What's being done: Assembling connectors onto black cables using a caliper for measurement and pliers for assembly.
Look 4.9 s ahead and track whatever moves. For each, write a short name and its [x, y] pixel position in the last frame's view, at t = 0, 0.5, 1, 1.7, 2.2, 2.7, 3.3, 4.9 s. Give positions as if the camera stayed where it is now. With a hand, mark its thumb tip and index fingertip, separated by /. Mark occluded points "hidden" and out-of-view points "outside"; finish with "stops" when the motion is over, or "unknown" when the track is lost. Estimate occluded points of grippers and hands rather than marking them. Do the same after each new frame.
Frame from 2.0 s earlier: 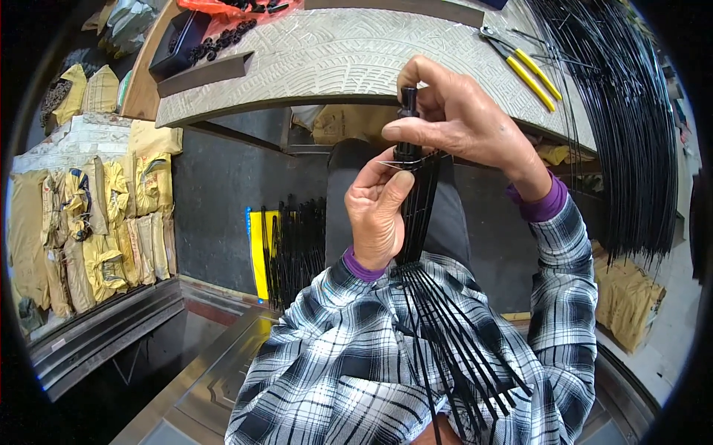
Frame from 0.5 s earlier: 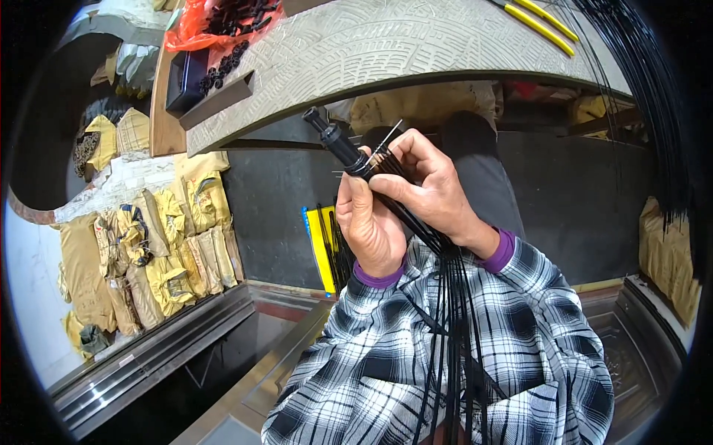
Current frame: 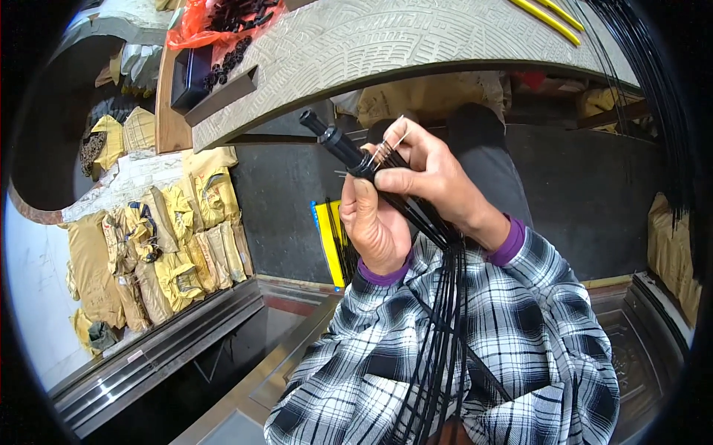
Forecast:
black rib bundle with wired plastic connector: [429, 225] [419, 226] [418, 228] [424, 210] [353, 179] [341, 211] [351, 218] [348, 228]
left hand: [355, 185]/[363, 151] [339, 182]/[355, 145] [341, 188]/[349, 153] [345, 188]/[368, 144] [345, 166]/[325, 145] [324, 202]/[312, 183] [329, 218]/[327, 191] [342, 248]/[360, 203]
right hand: [379, 174]/[385, 152] [379, 173]/[372, 171] [375, 181]/[374, 178] [401, 160]/[390, 163] [364, 168]/[372, 158] [354, 201]/[356, 190] [362, 218]/[369, 205] [370, 224]/[367, 184]

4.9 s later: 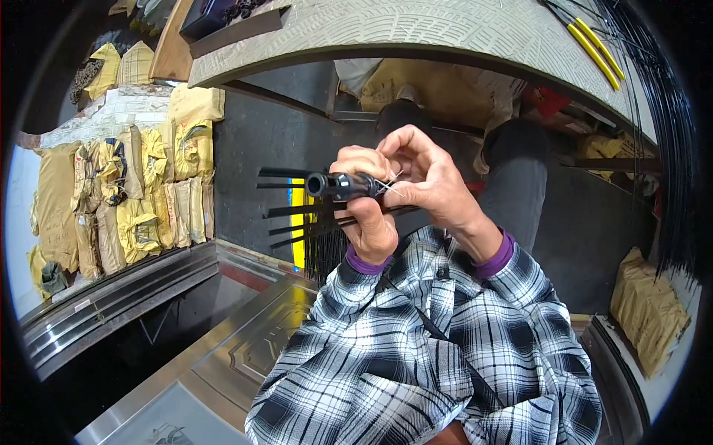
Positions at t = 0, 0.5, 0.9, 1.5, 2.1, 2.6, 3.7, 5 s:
black rib bundle with wired plastic connector: [359, 195] [390, 173] [427, 142] [443, 209] [431, 185] [429, 205] [444, 188] [435, 193]
yellow-handled pliers: [585, 40] [585, 40] [580, 30] [535, 185] [557, 155] [500, 112] [557, 168] [567, 187]
left hand: [357, 214]/[379, 170] [424, 158]/[405, 139] [460, 155]/[451, 142] [457, 224]/[458, 180] [460, 193]/[450, 155] [463, 199]/[452, 185] [468, 191]/[457, 180] [457, 192]/[450, 189]
right hand: [382, 197]/[386, 153] [428, 171]/[406, 134] [574, 35]/[592, 40] [556, 170]/[525, 137] [524, 197]/[526, 163] [466, 190]/[472, 169] [531, 146]/[520, 128] [549, 151]/[536, 141]

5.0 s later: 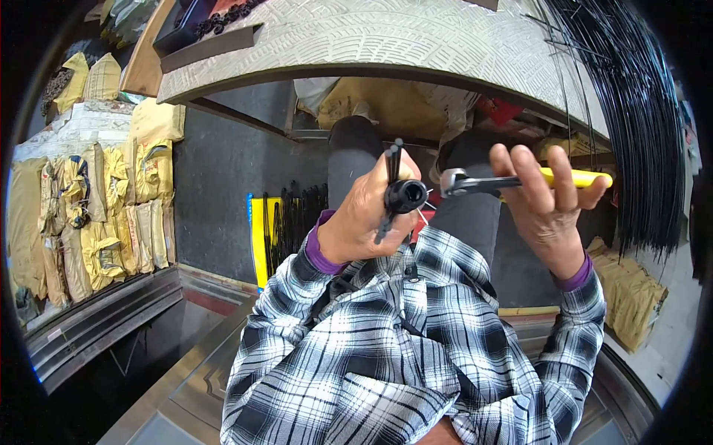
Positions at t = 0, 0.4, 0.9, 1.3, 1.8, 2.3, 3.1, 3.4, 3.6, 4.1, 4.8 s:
black rib bundle with wired plastic connector: [400, 198] [397, 190] [396, 193] [414, 208] [396, 236] [404, 218] [395, 202] [401, 199] [404, 196] [357, 203] [354, 196]
yellow-handled pliers: [519, 181] [509, 185] [487, 187] [489, 206] [476, 253] [482, 230] [469, 207] [459, 207] [453, 206] [448, 157] [417, 138]
left hand: [419, 196]/[414, 193] [416, 202]/[416, 183] [410, 207]/[398, 147] [414, 206]/[412, 194] [424, 279]/[440, 221] [433, 257]/[445, 204] [435, 236]/[426, 183] [436, 228]/[429, 171] [439, 224]/[432, 164] [407, 204]/[372, 131] [393, 190]/[363, 147]
right hand: [501, 154]/[489, 145] [519, 162]/[467, 156] [471, 163]/[462, 159] [502, 223]/[485, 204] [497, 292]/[482, 234] [508, 245]/[506, 202] [487, 223]/[476, 198] [473, 216]/[467, 199] [462, 214]/[462, 199] [413, 217]/[414, 177] [402, 185]/[410, 176]

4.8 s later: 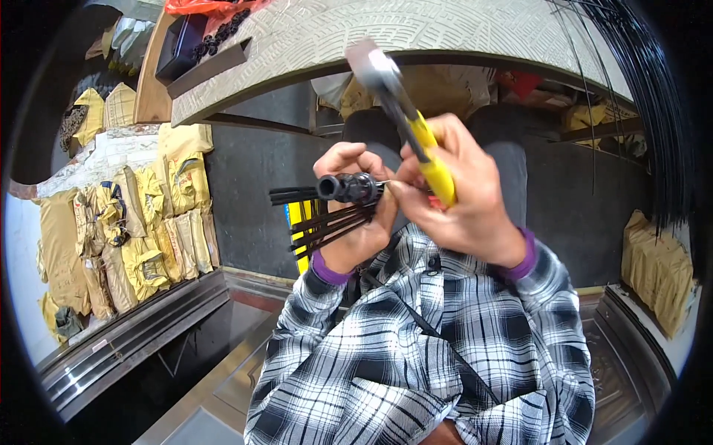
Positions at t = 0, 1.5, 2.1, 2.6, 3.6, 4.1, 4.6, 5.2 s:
black rib bundle with wired plastic connector: [354, 197] [343, 200] [373, 222] [375, 203] [337, 151] [334, 180] [325, 148] [325, 153]
yellow-handled pliers: [409, 128] [437, 192] [471, 229] [469, 187] [421, 189] [436, 181] [431, 56] outside
left hand: [397, 185]/[356, 147] [395, 194]/[356, 131] [408, 258]/[424, 181] [420, 230]/[415, 171] [315, 157]/[381, 144] [317, 194]/[373, 159] [300, 153]/[358, 126] [297, 160]/[360, 138]
right hand: [400, 181]/[406, 170] [468, 201]/[451, 171] [506, 261]/[480, 218] [512, 203]/[488, 173] [433, 218]/[419, 198] [455, 209]/[426, 154] [428, 98]/[441, 84] outside

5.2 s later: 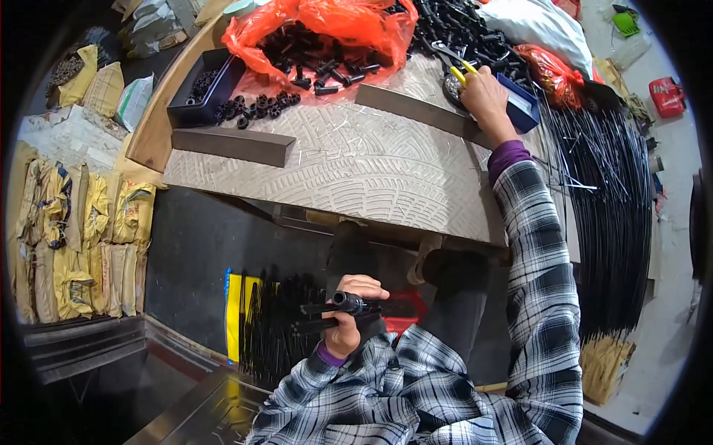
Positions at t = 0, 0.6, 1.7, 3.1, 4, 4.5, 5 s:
black rib bundle with wired plastic connector: [351, 309] [346, 315] [424, 379] [382, 367] [377, 380] [347, 363] [258, 377]
yellow-handled pliers: [458, 67] [498, 133] [518, 400] [455, 368] [476, 397] [439, 385] [472, 189]
left hand: [334, 317]/[375, 295] [338, 331]/[383, 294] [432, 405]/[441, 357] [391, 386]/[406, 327] [379, 399]/[403, 355] [328, 381]/[367, 319] [203, 384]/[255, 359]
right hand: [463, 86]/[467, 84] [466, 153]/[465, 156] [434, 374]/[445, 373] [477, 339]/[463, 322] [483, 380]/[467, 373] [443, 360]/[435, 350] [475, 191]/[484, 170]

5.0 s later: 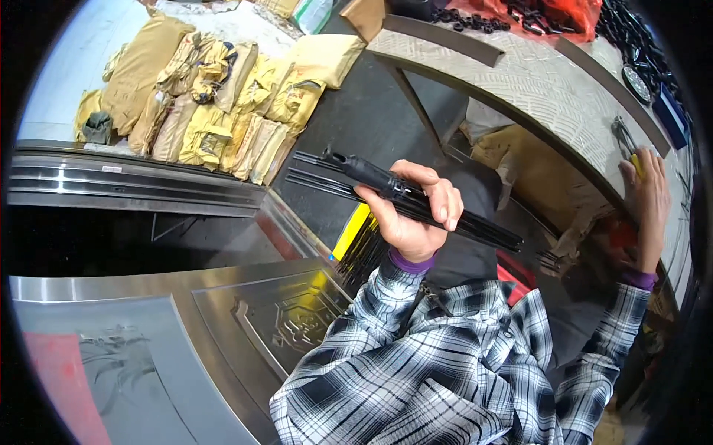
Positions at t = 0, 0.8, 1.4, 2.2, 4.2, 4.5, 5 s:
black rib bundle with wired plastic connector: [414, 201] [476, 199] [555, 166] [542, 243] [550, 263] [559, 280] [548, 264]
yellow-handled pliers: [634, 156] [642, 168] [634, 153] [582, 292] [579, 285] [580, 330] [551, 312]
left hand: [347, 191]/[428, 176] [421, 175]/[496, 172] [550, 153]/[569, 168] [543, 245]/[561, 239] [552, 275]/[564, 250] [557, 286]/[568, 273] [545, 261]/[554, 276]
right hand: [634, 167]/[644, 150] [504, 320]/[505, 298] [626, 161]/[641, 156] [569, 331]/[558, 292] [567, 295]/[571, 279] [566, 364]/[556, 368] [553, 347]/[524, 356]

